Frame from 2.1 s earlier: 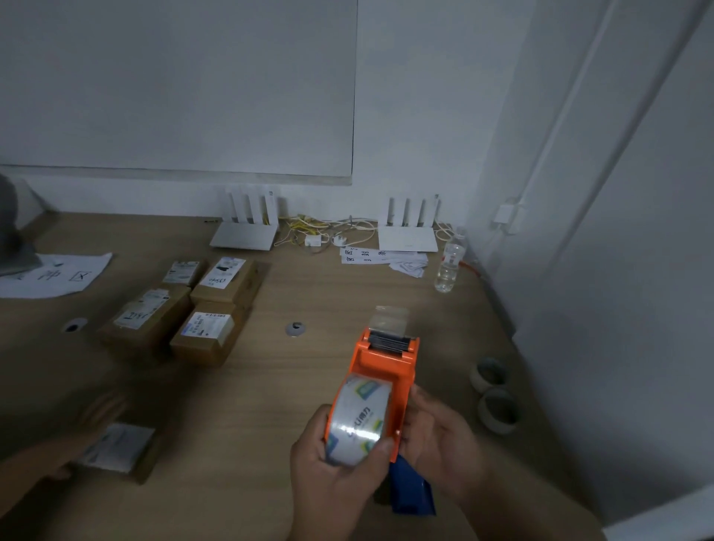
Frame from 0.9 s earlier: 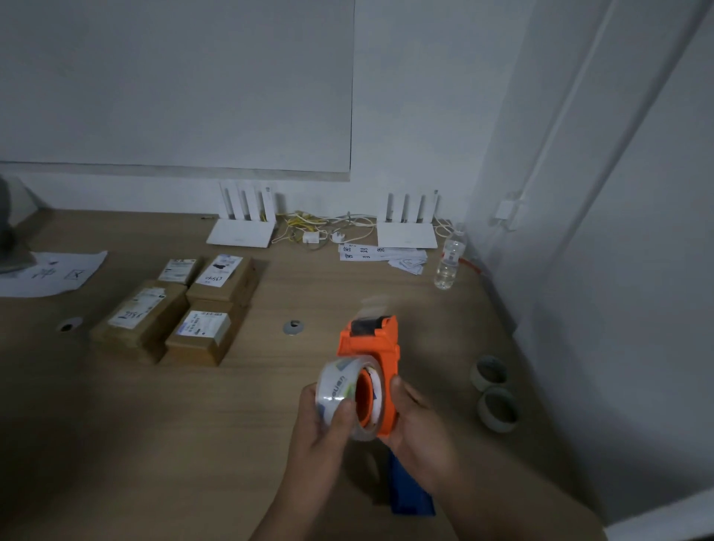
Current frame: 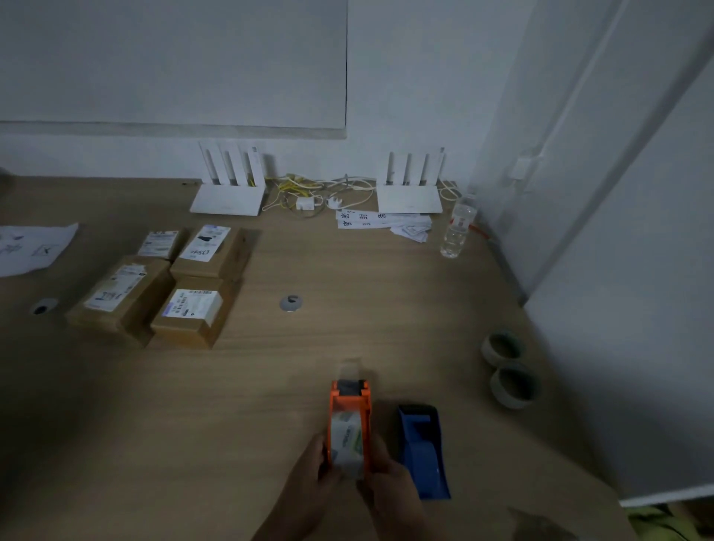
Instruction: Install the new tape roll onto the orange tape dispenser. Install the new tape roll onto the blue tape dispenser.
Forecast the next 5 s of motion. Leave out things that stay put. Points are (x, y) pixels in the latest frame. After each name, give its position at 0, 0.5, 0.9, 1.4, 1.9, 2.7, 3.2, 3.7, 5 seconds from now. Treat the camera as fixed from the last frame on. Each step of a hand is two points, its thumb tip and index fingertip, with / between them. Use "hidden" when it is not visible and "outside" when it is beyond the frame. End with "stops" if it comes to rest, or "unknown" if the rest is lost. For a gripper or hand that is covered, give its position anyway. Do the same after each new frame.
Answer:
blue tape dispenser: (423, 450) (423, 450) (423, 450) (423, 450) (423, 450) (423, 450) (423, 450) (429, 453) (427, 431)
clear printed tape roll: hidden outside outside outside outside outside outside (576, 492) (553, 461)
left hand: (340, 468)/(339, 444) (342, 476)/(344, 441) (349, 463)/(334, 438) (373, 432)/(371, 425) (445, 458)/(455, 437) (486, 486)/(487, 458) (465, 481)/(470, 465) (428, 466)/(441, 446) (432, 430)/(438, 446)
right hand: (354, 485)/(351, 443) (357, 488)/(346, 467) (371, 485)/(366, 464) (423, 464)/(420, 443) (552, 477)/(549, 453) outside outside/(569, 535) (584, 524)/(570, 511) (566, 476)/(547, 458)

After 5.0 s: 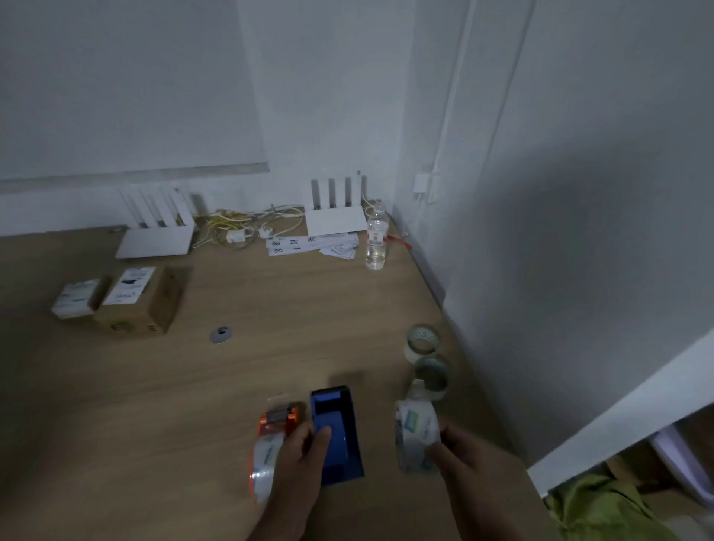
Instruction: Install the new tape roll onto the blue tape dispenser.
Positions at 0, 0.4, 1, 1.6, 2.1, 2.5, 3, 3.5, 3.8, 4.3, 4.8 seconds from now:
blue tape dispenser: (336, 433) (329, 401) (331, 400) (329, 400) (325, 401) (330, 409) (334, 413) (339, 417) (339, 421) (344, 411) (334, 427)
clear printed tape roll: (416, 434) (365, 410) (328, 415) (311, 416) (310, 423) (314, 425) (312, 422) (316, 421) (313, 423) (328, 444) (307, 445)
left hand: (330, 429)/(335, 444) (312, 402)/(328, 411) (312, 413)/(333, 417) (323, 417)/(325, 412) (324, 423)/(327, 407) (325, 427)/(327, 411) (347, 423)/(336, 412) (358, 430)/(338, 415) (353, 421)/(333, 433) (355, 469)/(338, 415) (352, 454)/(336, 453)
right hand: (427, 445)/(418, 433) (378, 426)/(362, 413) (347, 421)/(330, 392) (337, 428)/(318, 399) (330, 374)/(319, 382) (325, 371)/(323, 377) (328, 358)/(329, 369) (345, 351)/(334, 356) (351, 345)/(340, 347) (347, 339)/(348, 363) (343, 328)/(340, 344)

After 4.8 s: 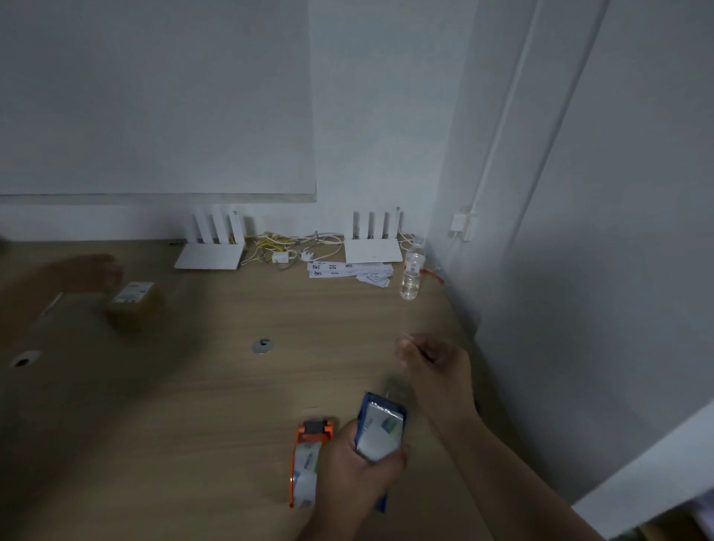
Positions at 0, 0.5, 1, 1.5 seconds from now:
blue tape dispenser: (380, 437) (387, 424) (379, 410) (380, 422)
clear printed tape roll: (379, 433) (389, 444) (381, 424) (378, 445)
left hand: (403, 459)/(392, 453) (404, 486)/(392, 423) (404, 451)/(393, 438) (413, 493)/(385, 433)
right hand: (401, 343)/(398, 356) (409, 330)/(405, 346) (412, 321)/(407, 334) (419, 308)/(412, 325)

